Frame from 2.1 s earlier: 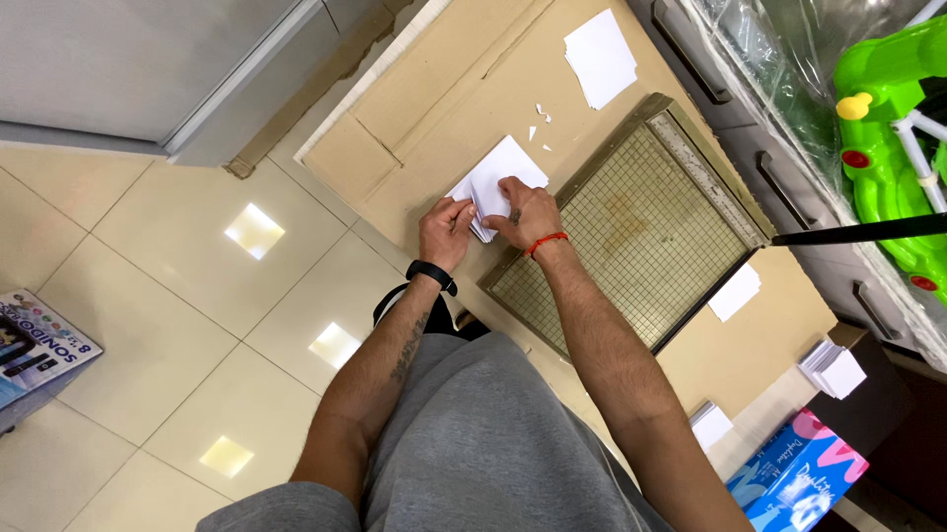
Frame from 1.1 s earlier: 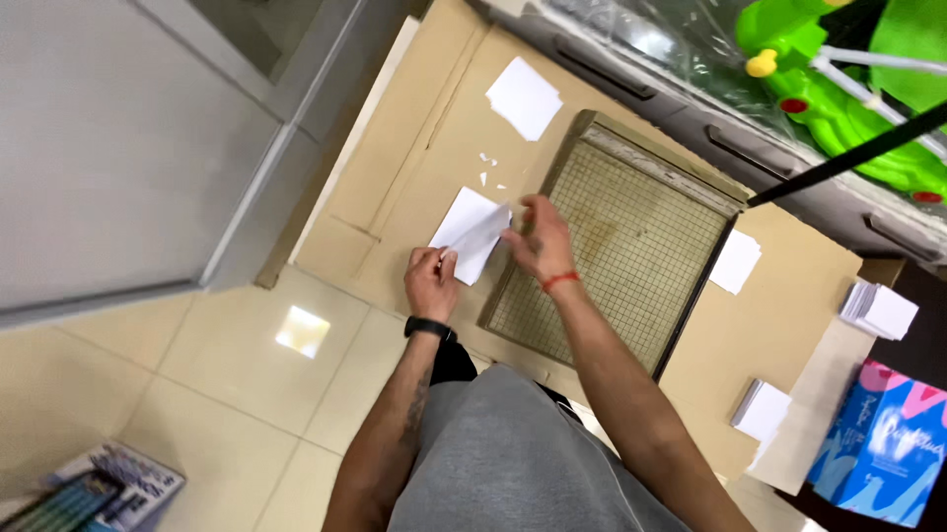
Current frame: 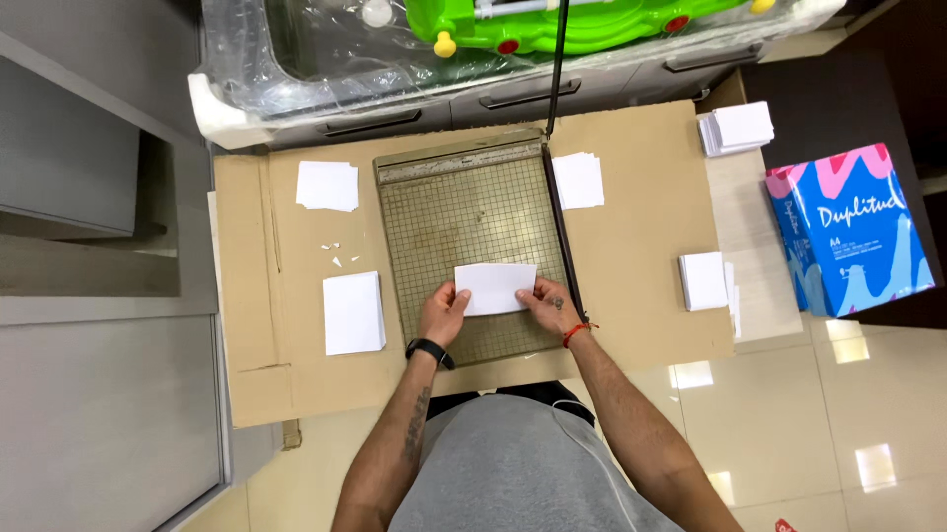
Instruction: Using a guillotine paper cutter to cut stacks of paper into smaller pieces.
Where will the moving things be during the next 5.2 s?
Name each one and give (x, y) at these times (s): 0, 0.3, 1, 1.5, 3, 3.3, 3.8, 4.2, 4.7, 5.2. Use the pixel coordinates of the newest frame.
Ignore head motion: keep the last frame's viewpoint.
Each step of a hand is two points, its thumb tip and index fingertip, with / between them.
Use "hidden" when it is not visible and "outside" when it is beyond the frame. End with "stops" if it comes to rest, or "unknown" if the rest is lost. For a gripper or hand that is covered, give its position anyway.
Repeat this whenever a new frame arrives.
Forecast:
black guillotine blade arm: (558, 62) (558, 62) (558, 62) (558, 62) (558, 62) (558, 62) outside (565, 156) (559, 269) (557, 260)
thin bunch of white paper sheets: (494, 287) (502, 283) (553, 217) (556, 173) (566, 162) (568, 164) (562, 168) (569, 165) (575, 170) (578, 169)
left hand: (466, 291)/(468, 293) (474, 293)/(475, 303) (520, 234)/(506, 218) (539, 193)/(527, 167) (545, 187)/(539, 162) stops
right hand: (517, 288)/(518, 287) (532, 284)/(535, 284) (578, 236)/(579, 244) (586, 194)/(585, 200) (640, 81)/(642, 70) outside outside unknown

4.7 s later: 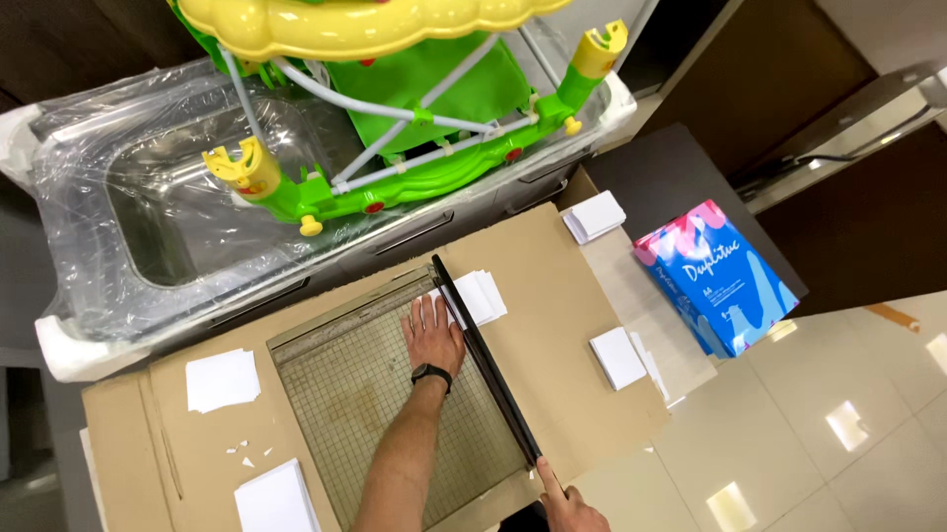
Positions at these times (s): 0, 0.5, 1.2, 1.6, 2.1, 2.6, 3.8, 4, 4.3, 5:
black guillotine blade arm: (493, 372) (486, 369) (414, 157) (393, 125) (428, 205) stops
left hand: (455, 322)/(440, 295) (452, 319)/(437, 292) (453, 316)/(436, 289) (441, 319)/(425, 295) (429, 326)/(419, 301) (446, 325)/(430, 301) outside outside outside outside
right hand: (545, 492)/(543, 456) (555, 509)/(545, 454) (395, 95)/(386, 43) (408, 51)/outside (465, 299)/(466, 293) (494, 299)/(504, 300) (341, 517)/(348, 504) outside/(296, 531) outside outside/(268, 519)

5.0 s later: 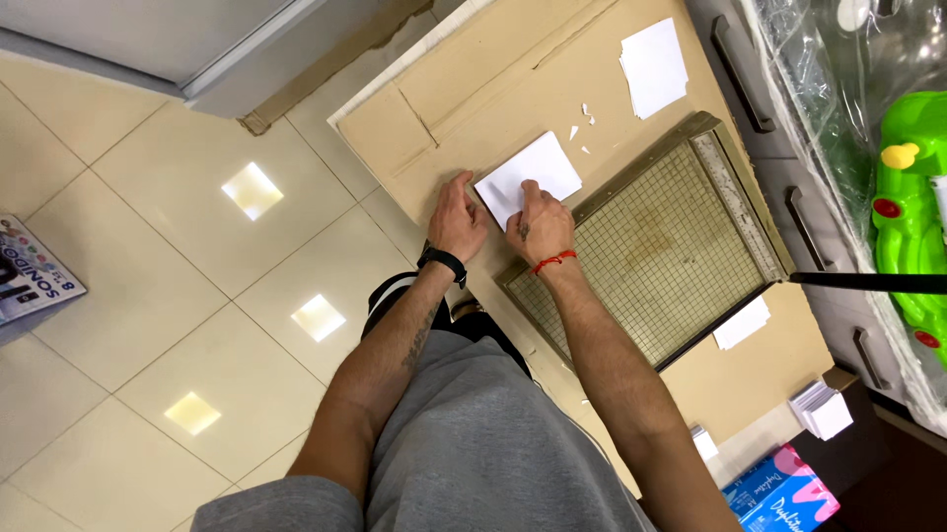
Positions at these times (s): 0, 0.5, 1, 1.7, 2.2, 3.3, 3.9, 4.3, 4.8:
left hand: (479, 209)/(470, 173) (483, 209)/(479, 179) (486, 199)/(485, 184) (494, 200)/(499, 183) (490, 203)/(490, 174) (485, 207)/(483, 180) (500, 200)/(495, 176) (504, 199)/(494, 175) (503, 197)/(496, 184)
right hand: (517, 217)/(523, 191) (516, 197)/(527, 184) (514, 199)/(528, 186) (490, 212)/(525, 183) (521, 205)/(530, 188) (511, 199)/(531, 187) (500, 213)/(532, 188) (499, 215)/(530, 188) (507, 214)/(530, 187)

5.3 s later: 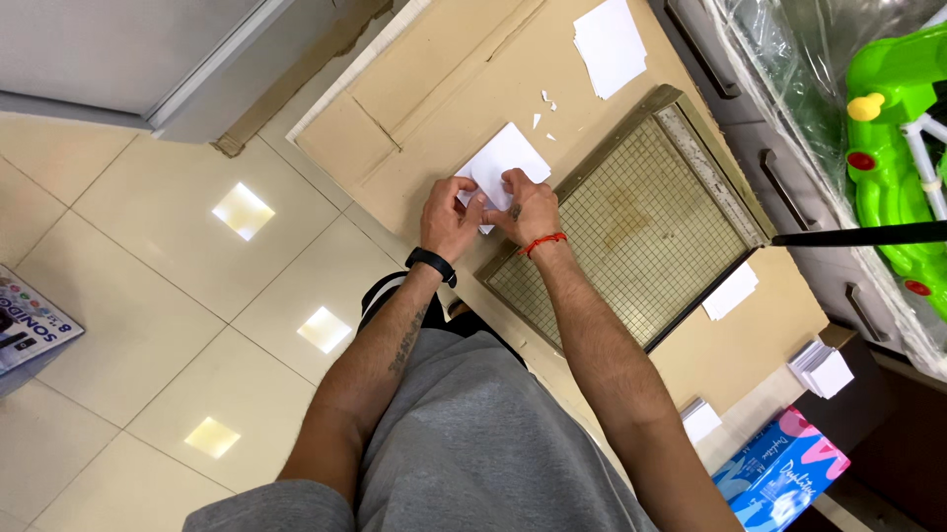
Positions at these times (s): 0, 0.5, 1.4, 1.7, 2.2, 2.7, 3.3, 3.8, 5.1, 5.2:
thin bunch of white paper sheets: (503, 168) (501, 169) (556, 230) (615, 300) (626, 317) (638, 323) (638, 310) (659, 327) (724, 283) (726, 284)
left hand: (480, 196)/(471, 184) (475, 196)/(465, 180) (519, 220)/(530, 216) (591, 277)/(603, 275) (604, 296)/(615, 294) (612, 298)/(601, 304) (628, 297)/(601, 276) (654, 316)/(634, 309) (712, 275)/(728, 249) (712, 275)/(728, 249)
right hand: (477, 217)/(503, 180) (472, 213)/(504, 176) (579, 242)/(594, 223) (633, 319)/(638, 309) (637, 335)/(641, 327) (658, 345)/(659, 342) (657, 333)/(657, 331) (663, 341)/(658, 341) (727, 299)/(723, 302) (730, 299)/(727, 301)

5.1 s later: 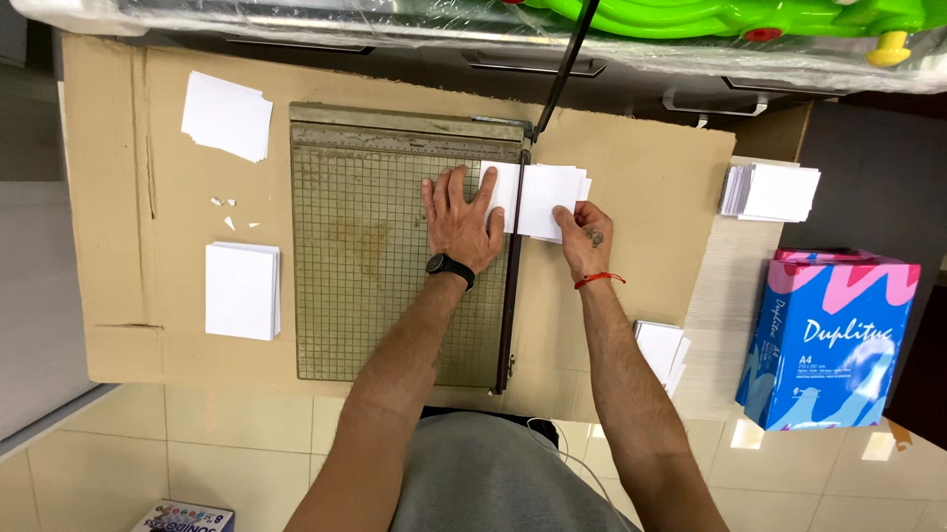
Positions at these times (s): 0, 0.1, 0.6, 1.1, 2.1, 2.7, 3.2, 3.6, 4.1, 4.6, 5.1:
black guillotine blade arm: (568, 62) (568, 62) (568, 62) (568, 62) (568, 62) (627, 40) (534, 297) (531, 282) (536, 310) (635, 52) outside
right hand: (555, 208)/(556, 212) (556, 206)/(556, 209) (560, 204)/(561, 205) (556, 207)/(558, 208) outside outside (486, 475)/(518, 433) (494, 424)/(516, 399) (508, 490)/(524, 472) outside unknown

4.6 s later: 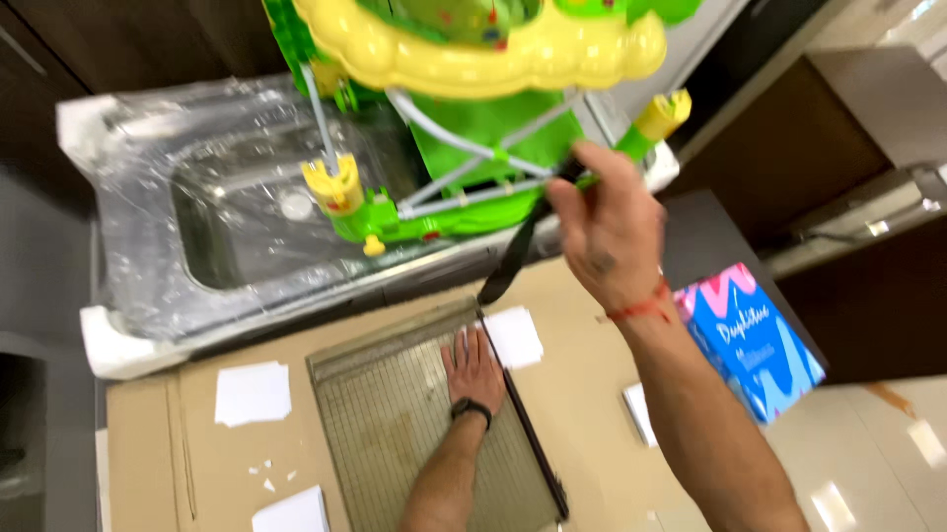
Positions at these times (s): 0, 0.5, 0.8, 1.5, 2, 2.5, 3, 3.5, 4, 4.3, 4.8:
black guillotine blade arm: (528, 229) (475, 171) (482, 227) stops
thin bunch of white paper sheets: (290, 514) (290, 514) (290, 514) (290, 514) (290, 514) (290, 514) (290, 514) (290, 514) outside stops
left hand: (494, 356)/(481, 328) (498, 361)/(483, 331) (469, 363)/(459, 338) (479, 355)/(461, 339) (483, 353)/(464, 338) outside outside outside outside outside outside
right hand: (556, 183)/(573, 161) (491, 107)/(476, 16) (503, 209)/(509, 186) (529, 345)/(531, 346) (588, 437)/(595, 441) (465, 519)/(487, 513) outside outside outside outside outside

